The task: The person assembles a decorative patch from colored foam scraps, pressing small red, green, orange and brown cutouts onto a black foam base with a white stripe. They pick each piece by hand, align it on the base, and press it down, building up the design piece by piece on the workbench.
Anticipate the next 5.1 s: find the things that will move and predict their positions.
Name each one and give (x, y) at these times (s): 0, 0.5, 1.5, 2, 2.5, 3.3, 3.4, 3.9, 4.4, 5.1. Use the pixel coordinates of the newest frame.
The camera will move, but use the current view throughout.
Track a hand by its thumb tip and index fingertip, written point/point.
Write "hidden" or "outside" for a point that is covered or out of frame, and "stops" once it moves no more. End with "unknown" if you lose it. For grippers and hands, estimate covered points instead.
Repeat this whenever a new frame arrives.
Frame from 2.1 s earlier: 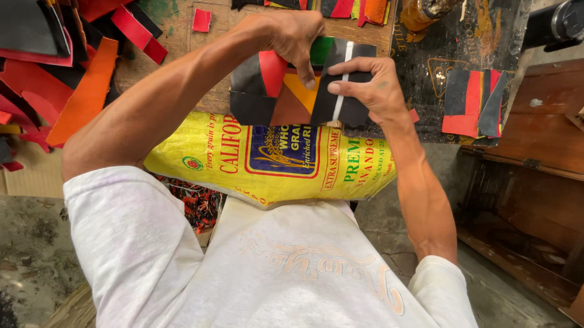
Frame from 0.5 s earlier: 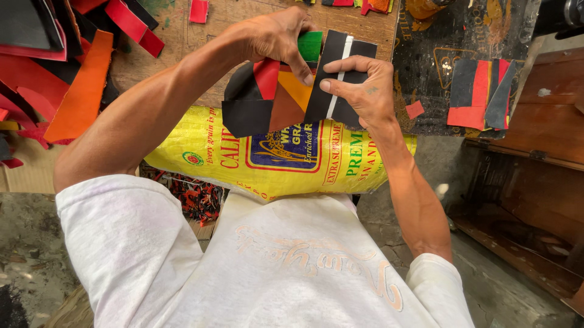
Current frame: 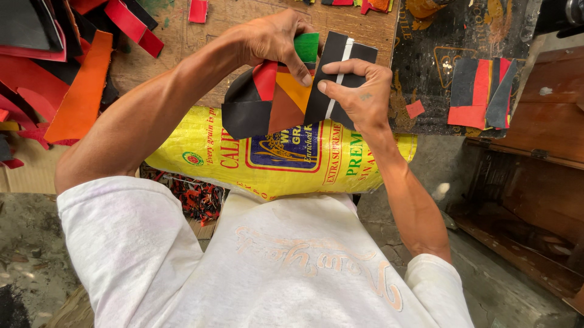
multicolored patchwork panel with white stripe: (297, 87) (295, 89) (296, 95) (296, 96) (296, 99) stops
left hand: (312, 93)/(322, 66) (312, 93)/(321, 68) (312, 94)/(324, 67) (312, 92)/(323, 61) (312, 92)/(320, 73) (312, 91)/(319, 65) (312, 91)/(317, 67) (308, 95)/(314, 78) (310, 92)/(318, 66) (313, 90)/(312, 67)

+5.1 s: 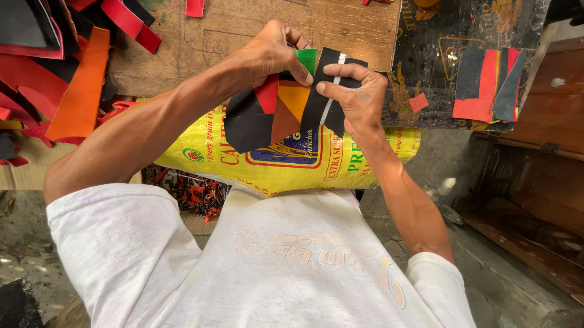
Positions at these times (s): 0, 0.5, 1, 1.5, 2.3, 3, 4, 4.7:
multicolored patchwork panel with white stripe: (295, 97) (294, 101) (293, 102) (293, 103) (290, 107) stops
right hand: (316, 86)/(324, 69) (317, 87)/(325, 66) (316, 85)/(324, 66) (318, 87)/(326, 68) (315, 81)/(322, 62) (320, 84)/(326, 68) (323, 78)/(328, 68) (316, 89)/(325, 56)

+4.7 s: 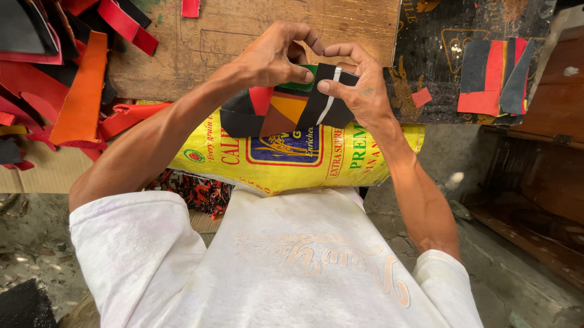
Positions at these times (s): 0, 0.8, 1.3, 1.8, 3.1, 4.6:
multicolored patchwork panel with white stripe: (288, 103) (291, 104) (292, 92) (295, 94) (284, 86) (281, 71)
left hand: (308, 78)/(318, 54) (307, 95)/(326, 57) (302, 66)/(320, 7) (254, 159)/(276, 124) (301, 100)/(289, 82) (284, 83)/(278, 65)
right hand: (317, 86)/(326, 52) (315, 96)/(323, 52) (319, 82)/(327, 47) (336, 92)/(330, 60) (313, 94)/(328, 59) (342, 65)/(331, 33)

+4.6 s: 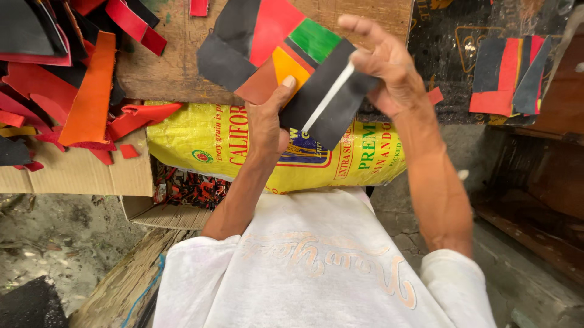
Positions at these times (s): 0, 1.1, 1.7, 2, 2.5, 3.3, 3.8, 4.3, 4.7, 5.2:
multicolored patchwork panel with white stripe: (288, 69) (300, 60) (302, 65) (288, 72) (275, 73) (277, 75) (270, 68) (267, 63) (264, 63) (269, 65)
small red foam scrap: (199, 7) (199, 7) outside (230, 3) (305, 57) (261, 136) (238, 50) (261, 66) (278, 77) (275, 82)
left hand: (292, 82)/(285, 63) (265, 78)/(249, 58) outside (230, 17)/(227, 18) (302, 67)/(291, 75) (261, 140)/(260, 143) (235, 58)/(231, 66) (280, 62)/(270, 75) (279, 67)/(270, 79) (271, 83)/(261, 91)
right hand: (351, 65)/(340, 30) (323, 57)/(351, 8) (356, 68)/(355, 47) (333, 79)/(337, 59) (314, 84)/(313, 78) (319, 63)/(324, 29) (322, 100)/(321, 90) (293, 84)/(293, 79) stops

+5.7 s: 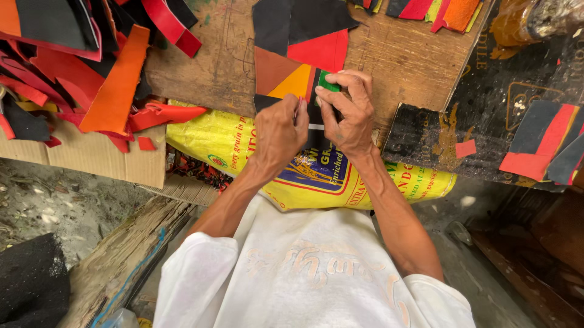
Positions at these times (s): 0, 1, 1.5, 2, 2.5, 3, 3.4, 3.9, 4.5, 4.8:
multicolored patchwork panel with white stripe: (298, 75) (301, 72) (301, 92) (301, 95) stops
small red foam scrap: (300, 100) (259, 127) (255, 111) (274, 78) (294, 46) hidden hidden hidden hidden hidden
left hand: (305, 93)/(294, 104) (254, 127)/(244, 132) (257, 113)/(250, 118) (294, 66)/(285, 74) (296, 54)/(285, 64) (305, 22)/(295, 34) (301, 23)/(291, 35) (292, 62)/(278, 73) (291, 58)/(279, 70) (295, 51)/(282, 61)
right hand: (320, 99)/(318, 91) (339, 66)/(343, 44) (325, 67)/(326, 57) (306, 72)/(308, 66) (305, 71)/(305, 65) (303, 70)/(304, 62) stops

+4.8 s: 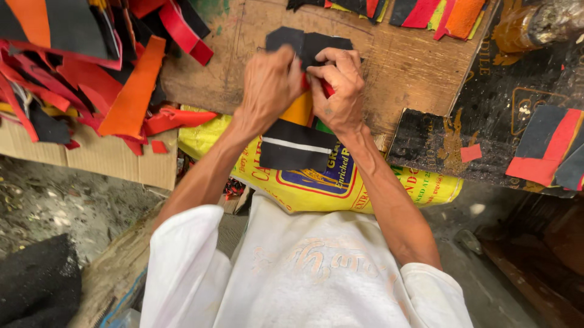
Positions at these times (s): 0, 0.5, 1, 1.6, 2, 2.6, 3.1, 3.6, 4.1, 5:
multicolored patchwork panel with white stripe: (304, 100) (304, 99) (306, 104) (306, 103) (307, 103) (307, 101) (307, 96) (308, 86) (315, 67) (305, 74)
small red foam scrap: hidden (299, 68) (324, 61) hidden hidden hidden (235, 139) (249, 115) (284, 83) (315, 92)
left hand: (301, 58)/(289, 68) (316, 58)/(301, 62) (319, 65)/(309, 66) (326, 65)/(324, 65) (329, 65)/(328, 64) (336, 66)/(340, 61) (239, 138)/(228, 143) (252, 120)/(245, 131) (285, 90)/(282, 97) (323, 79)/(309, 89)
right hand: (308, 74)/(310, 68) (328, 73)/(344, 32) (333, 82)/(357, 31) (336, 88)/(367, 36) (334, 84)/(371, 29) (333, 81)/(375, 21) (306, 129)/(307, 113) (356, 69)/(389, 17) (369, 89)/(377, 65) (351, 88)/(347, 76)

